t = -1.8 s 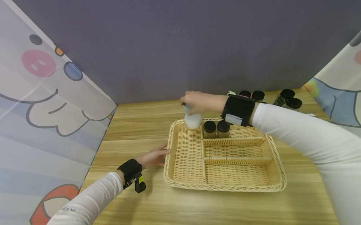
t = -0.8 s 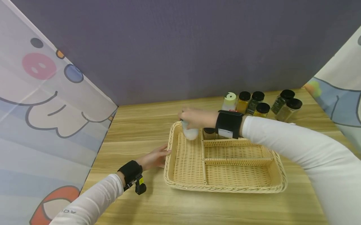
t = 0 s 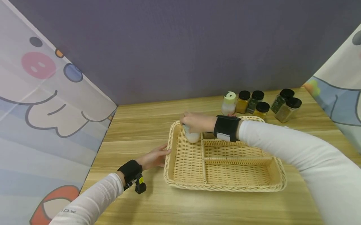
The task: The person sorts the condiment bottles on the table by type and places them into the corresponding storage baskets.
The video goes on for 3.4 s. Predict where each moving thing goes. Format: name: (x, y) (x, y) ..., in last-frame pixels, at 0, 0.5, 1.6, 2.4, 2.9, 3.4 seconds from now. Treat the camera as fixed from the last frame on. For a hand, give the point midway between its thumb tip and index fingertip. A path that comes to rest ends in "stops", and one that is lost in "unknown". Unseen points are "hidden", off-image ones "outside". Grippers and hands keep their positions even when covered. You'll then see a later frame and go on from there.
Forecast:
right hand: (184, 130) (186, 132) (187, 131) (186, 125) (192, 117) (206, 106)

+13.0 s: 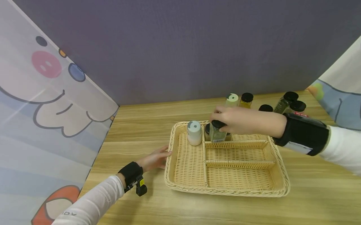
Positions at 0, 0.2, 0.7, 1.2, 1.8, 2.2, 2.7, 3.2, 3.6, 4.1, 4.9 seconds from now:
black-lidded jar of green herbs: (218, 132) (217, 134) (215, 141) (213, 147) (212, 150) stops
right hand: (217, 128) (215, 133) (212, 139) (210, 145) (211, 149) (210, 151) stops

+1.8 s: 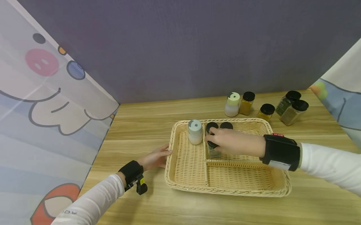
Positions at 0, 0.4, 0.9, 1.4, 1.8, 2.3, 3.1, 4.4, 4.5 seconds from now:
right hand: (212, 148) (210, 150) (210, 152) (210, 152) (210, 153) (210, 153) (210, 151) (241, 120) (245, 116)

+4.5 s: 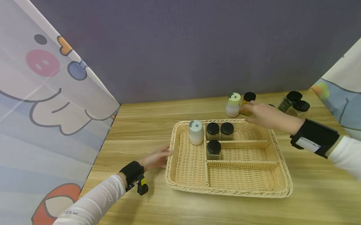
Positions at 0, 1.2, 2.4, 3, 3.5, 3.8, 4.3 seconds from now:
black-lidded jar of yellow powder: (267, 112) (265, 112) (263, 112) (264, 111) (265, 109) (266, 107) (268, 103)
right hand: (246, 117) (267, 109) (265, 113) (266, 111) (266, 106) (267, 102) (269, 99)

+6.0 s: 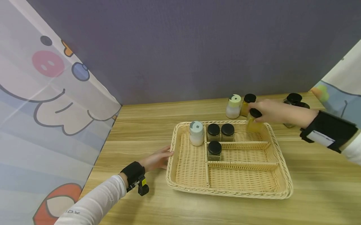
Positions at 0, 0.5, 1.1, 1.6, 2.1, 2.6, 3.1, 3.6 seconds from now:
black-lidded jar of yellow powder: (254, 121) (253, 126) (247, 136) (243, 144) (239, 152) (234, 160) (228, 167) (222, 174)
right hand: (253, 118) (252, 124) (247, 136) (243, 147) (239, 155) (234, 162) (228, 169) (221, 177)

